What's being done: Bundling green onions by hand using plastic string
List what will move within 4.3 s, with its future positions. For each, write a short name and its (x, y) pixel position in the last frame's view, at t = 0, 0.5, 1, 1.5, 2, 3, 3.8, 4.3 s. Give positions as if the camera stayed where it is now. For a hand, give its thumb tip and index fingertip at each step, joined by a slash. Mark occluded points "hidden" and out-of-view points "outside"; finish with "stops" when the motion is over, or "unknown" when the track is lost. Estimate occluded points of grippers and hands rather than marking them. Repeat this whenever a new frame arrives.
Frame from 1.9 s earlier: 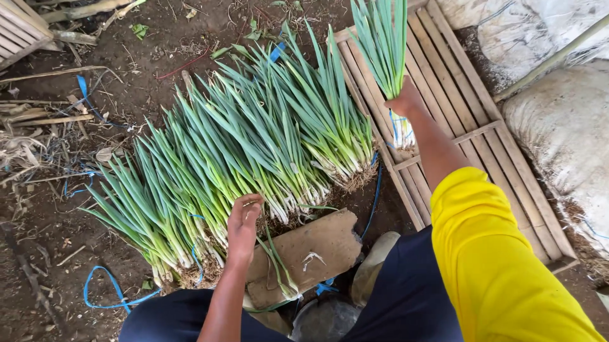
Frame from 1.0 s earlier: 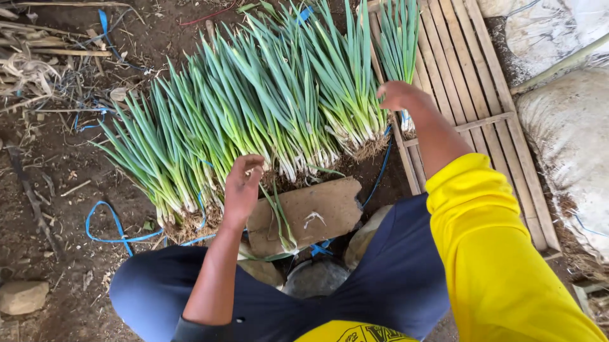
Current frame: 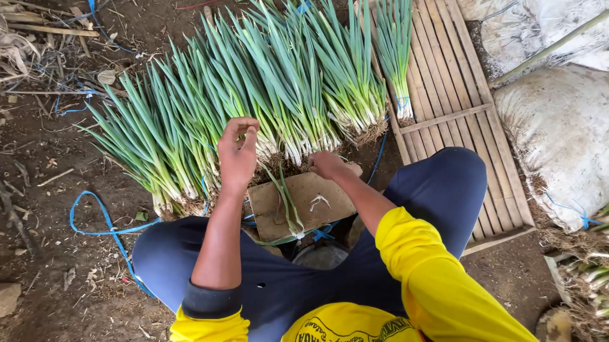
short blue plastic string: hidden hidden hidden hidden (248, 206) (216, 198) (263, 163) (310, 172)
left hand: (248, 130)/(256, 122) (259, 122)/(265, 116) (262, 123)/(267, 117) (160, 173)/(165, 168) (105, 199)/(113, 194) (94, 185)/(100, 178) (244, 161)/(246, 166) (298, 155)/(297, 147)
right hand: (310, 166)/(311, 166) (321, 169)/(319, 172) (302, 219)/(303, 225) (269, 210)/(249, 216) (249, 221)/(256, 223) (212, 203)/(209, 196) (270, 170)/(268, 151) (306, 165)/(304, 155)

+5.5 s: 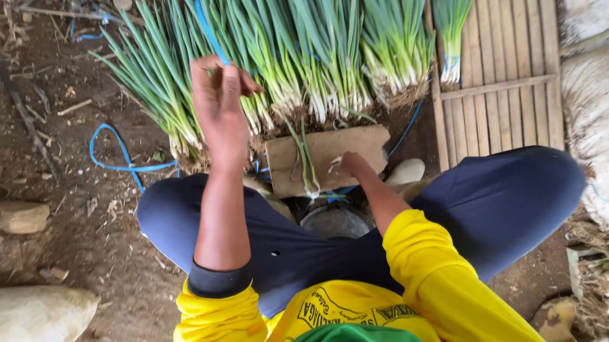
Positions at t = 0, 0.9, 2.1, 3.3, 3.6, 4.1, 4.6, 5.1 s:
short blue plastic string: (213, 40) (193, 117) (111, 126) (8, 136) (2, 136) (15, 135) (49, 126) (85, 116)
wide blue plastic string: hidden (317, 203) (283, 163) (245, 142) stops
thin tangled blue plastic string: hidden hidden hidden (208, 181) (210, 185) (202, 170) (315, 142) (311, 146)
left hand: (231, 70)/(231, 68) (201, 130)/(199, 131) (116, 131)/(118, 139) (25, 156)/(21, 161) (17, 152)/(15, 159) (23, 145)/(19, 153) (63, 127)/(73, 138) (85, 125)/(88, 136)
right hand: (340, 169)/(333, 171) (329, 210)/(328, 207) (320, 125)/(330, 131) (234, 191)/(223, 185) (231, 196)/(222, 199) (217, 174)/(219, 183) (312, 130)/(317, 126) (260, 181)/(259, 184)

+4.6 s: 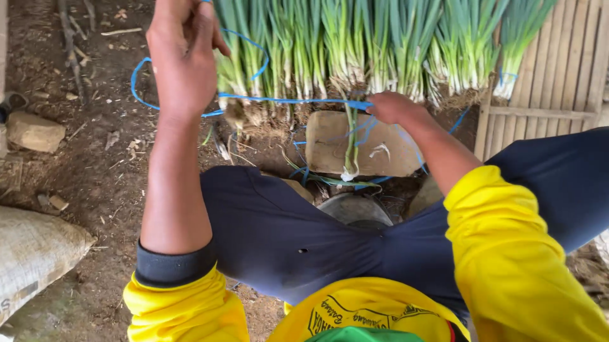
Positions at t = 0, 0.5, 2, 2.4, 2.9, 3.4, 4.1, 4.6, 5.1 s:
blue plastic string piece: hidden hidden hidden hidden (287, 141) (285, 140) (281, 139) (335, 77) (362, 116)
left hand: (202, 5)/(208, 21) (229, 8)/(231, 20) (207, 19)/(206, 23) (208, 14)/(207, 17) (211, 10)/(209, 16) (209, 11)/(208, 17) (217, 6)/(215, 12) outside/(239, 23) (230, 12)/(232, 19)
right hand: (368, 110)/(372, 108) (300, 151)/(298, 154) (300, 142)/(298, 144) (301, 144)/(300, 143) (297, 143)/(298, 146) (299, 145)/(298, 149) (280, 144)/(280, 142) (336, 73)/(335, 71) (343, 122)/(328, 110)

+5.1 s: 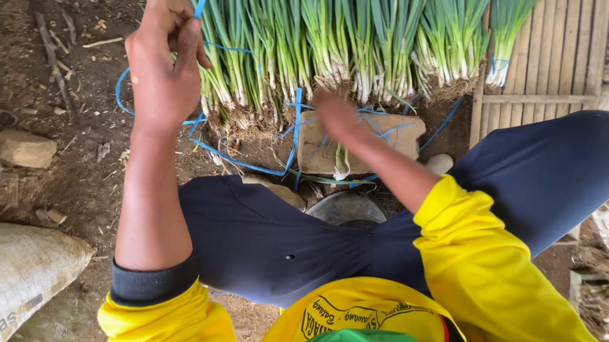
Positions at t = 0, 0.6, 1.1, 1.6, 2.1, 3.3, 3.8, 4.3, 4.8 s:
short blue plastic string: (200, 9) (169, 44) (176, 45) (233, 29) outside outside outside outside (390, 15)
blue plastic string piece: hidden (290, 176) (276, 184) (337, 102) (379, 105) stops
long blue plastic string: (442, 123) (442, 123) (442, 123) (442, 123) (442, 123) (431, 135) (426, 141) (460, 111) (453, 165)
left hand: (190, 21)/(193, 29) (159, 59)/(163, 66) (170, 57)/(171, 61) (226, 37)/(226, 50) (351, 4)/(350, 10) (423, 1)/(426, 8) outside/(431, 0) outside (391, 31)/(391, 30)
right hand: (332, 119)/(316, 108) (298, 180)/(294, 165) (290, 185)/(296, 188) (333, 92)/(335, 83) (423, 164)/(419, 170) (402, 182)/(410, 184) (415, 195)/(418, 188) (468, 119)/(462, 118) (423, 76)/(413, 70)

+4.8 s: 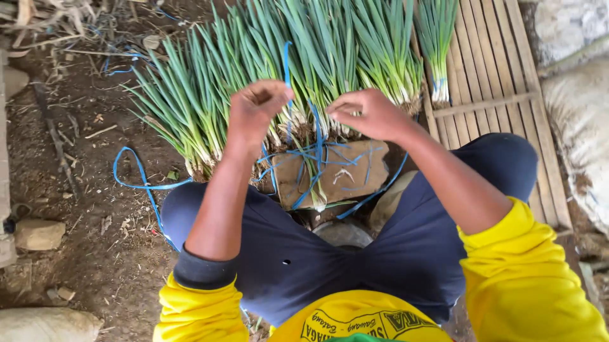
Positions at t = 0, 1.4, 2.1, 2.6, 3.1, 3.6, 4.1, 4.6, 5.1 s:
short blue plastic string: (287, 81) (310, 91) (372, 57) (442, 24) (480, 39) (398, 46) (377, 61) (372, 59) (369, 59)
thin tangled blue plastic string: (328, 157) (328, 157) (328, 157) (328, 157) (328, 157) (342, 169) (331, 170) stops
loose bunch of green onions: (271, 81) (271, 81) (271, 81) (271, 81) (271, 81) (271, 81) (271, 81) (271, 70) (257, 75)
left hand: (292, 91)/(292, 91) (310, 94)/(312, 90) (332, 111)/(333, 107) (316, 135)/(312, 131) (322, 170)/(323, 150) (337, 178)/(341, 161) (307, 116)/(282, 113) (301, 124)/(276, 119) (267, 118)/(263, 125)
right hand: (333, 116)/(329, 112) (315, 101)/(313, 85) (395, 23)/(392, 25) outside outside (396, 53)/(396, 58) (383, 71)/(380, 71) (377, 66)/(375, 66) (375, 66)/(371, 65)

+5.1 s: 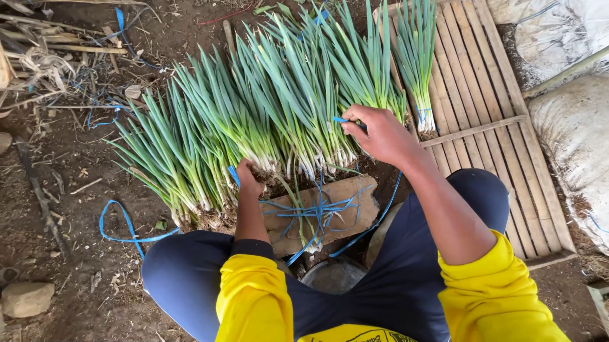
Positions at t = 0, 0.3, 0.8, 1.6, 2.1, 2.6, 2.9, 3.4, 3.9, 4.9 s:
loose bunch of green onions: (236, 123) (237, 123) (239, 92) (219, 113) (242, 97) (240, 107) (196, 117) (145, 147) (145, 160) (105, 149)
small bunch of green onions: hidden hidden hidden hidden hidden (306, 85) (296, 85) (355, 82) (359, 78) (347, 85)
left hand: (251, 161)/(248, 169) (253, 150)/(255, 160) (285, 146)/(288, 134) (290, 162)/(267, 146) (292, 165)/(259, 142) (284, 164)/(251, 135) (280, 157)/(228, 141) (257, 152)/(224, 147) (248, 146)/(232, 140) (194, 146)/(193, 145)
right hand: (347, 127)/(344, 125) (349, 135)/(345, 133) (302, 157)/(310, 137) (297, 179)/(301, 144) (296, 167)/(296, 151) (310, 163)/(309, 136) (307, 151)/(301, 142) (324, 133)/(324, 127) (328, 116)/(329, 115) (328, 113)/(332, 105)

